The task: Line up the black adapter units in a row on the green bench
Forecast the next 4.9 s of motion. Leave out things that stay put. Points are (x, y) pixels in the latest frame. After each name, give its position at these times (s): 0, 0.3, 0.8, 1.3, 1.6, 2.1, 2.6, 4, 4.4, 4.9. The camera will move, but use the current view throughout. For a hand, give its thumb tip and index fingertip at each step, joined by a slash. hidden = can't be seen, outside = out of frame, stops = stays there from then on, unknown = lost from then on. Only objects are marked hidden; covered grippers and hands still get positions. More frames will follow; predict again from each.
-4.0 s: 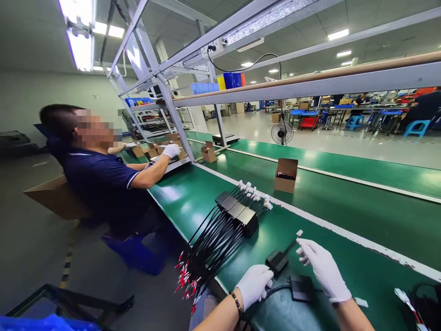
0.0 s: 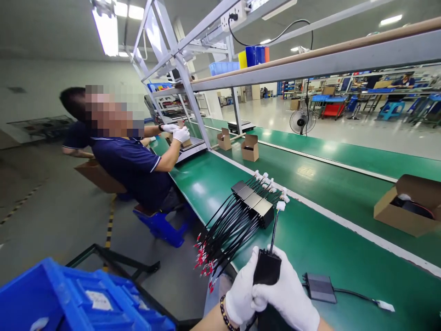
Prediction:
black adapter unit with cables: (267, 271) (266, 276) (266, 275) (270, 265) (274, 264) (278, 233) (277, 227) stops
black adapter unit with cables: (320, 288) (320, 288) (320, 288) (320, 288) (320, 288) (320, 288) hidden (292, 285) (290, 285) (286, 282)
right hand: (258, 293)/(265, 252) (264, 258)/(269, 269) (285, 244)/(271, 271) (281, 245)/(274, 245) (286, 241)/(281, 246) (281, 219)/(284, 224) (286, 209)/(288, 219) (303, 253)/(288, 260) (299, 268)/(287, 263) (284, 287)/(292, 250)

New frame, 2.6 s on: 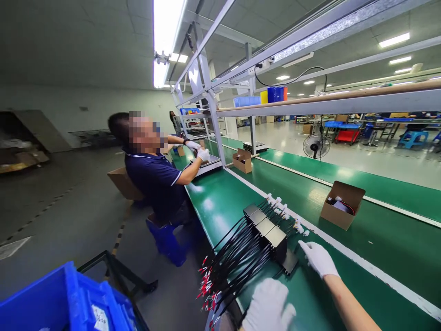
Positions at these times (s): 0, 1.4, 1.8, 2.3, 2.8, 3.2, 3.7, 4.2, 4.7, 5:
black adapter unit with cables: hidden outside outside outside outside outside outside (307, 327) (316, 326) (320, 323)
left hand: (291, 307)/(290, 292) outside outside outside outside outside outside/(362, 318) outside/(299, 296) outside outside/(321, 314)
right hand: (299, 241)/(302, 253) (322, 302)/(304, 308) (318, 323)/(303, 312) outside/(308, 295) (329, 307)/(310, 305) outside/(282, 311) (281, 321)/(287, 280) (316, 303)/(310, 297) (346, 297)/(322, 291) (337, 294)/(321, 280)

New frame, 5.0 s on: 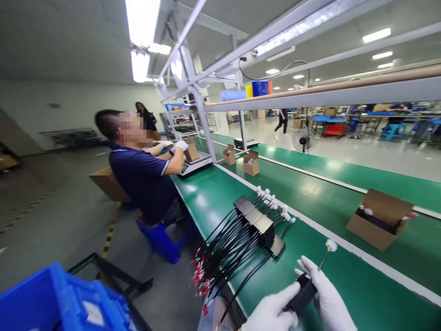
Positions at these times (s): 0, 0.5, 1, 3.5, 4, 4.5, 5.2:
black adapter unit with cables: (301, 294) (282, 278) (275, 243) hidden hidden hidden (274, 248)
left hand: (296, 321)/(301, 286) (259, 299)/(274, 283) (258, 264)/(263, 257) outside outside outside/(71, 261) outside/(337, 288)
right hand: (313, 267)/(302, 258) (297, 248)/(298, 257) (285, 225)/(285, 230) unknown

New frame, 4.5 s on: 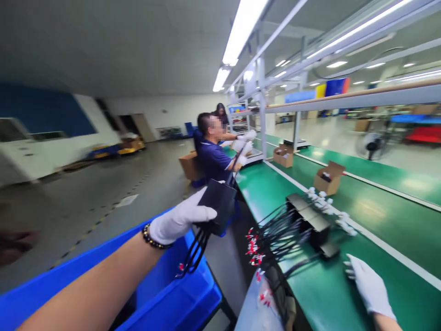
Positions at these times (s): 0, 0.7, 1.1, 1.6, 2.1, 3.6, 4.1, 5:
bunch of black adapter units: (217, 206) outside outside stops
black adapter unit with cables: hidden hidden (385, 323) (377, 289) (385, 307) (372, 297) (370, 295) (375, 309)
left hand: (214, 214)/(226, 198) outside/(425, 327) outside/(372, 310) (371, 297)/(371, 295) (379, 326)/(378, 312) (383, 317)/(376, 321) outside/(375, 323) outside

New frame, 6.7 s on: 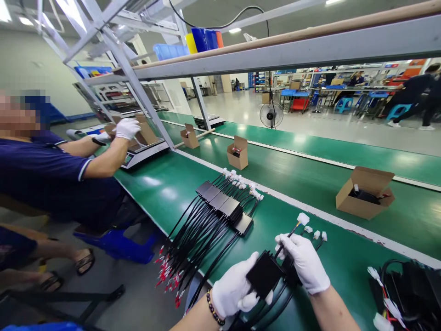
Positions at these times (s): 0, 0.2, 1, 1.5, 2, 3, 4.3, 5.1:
black adapter unit with cables: (265, 274) (262, 271) (262, 270) (268, 270) (266, 275) (271, 230) (242, 224) (242, 224)
black adapter unit with cables: hidden hidden hidden hidden hidden hidden (287, 264) (267, 252)
left hand: (255, 247)/(276, 282) (255, 245)/(270, 280) (267, 304)/(266, 267) (261, 292)/(269, 259) unknown
right hand: (281, 235)/(275, 243) (282, 237)/(277, 245) (284, 237)/(278, 239) (291, 236)/(284, 234) (299, 230)/(289, 227) (294, 200)/(292, 197) (294, 217)/(290, 221) (263, 268)/(272, 234)

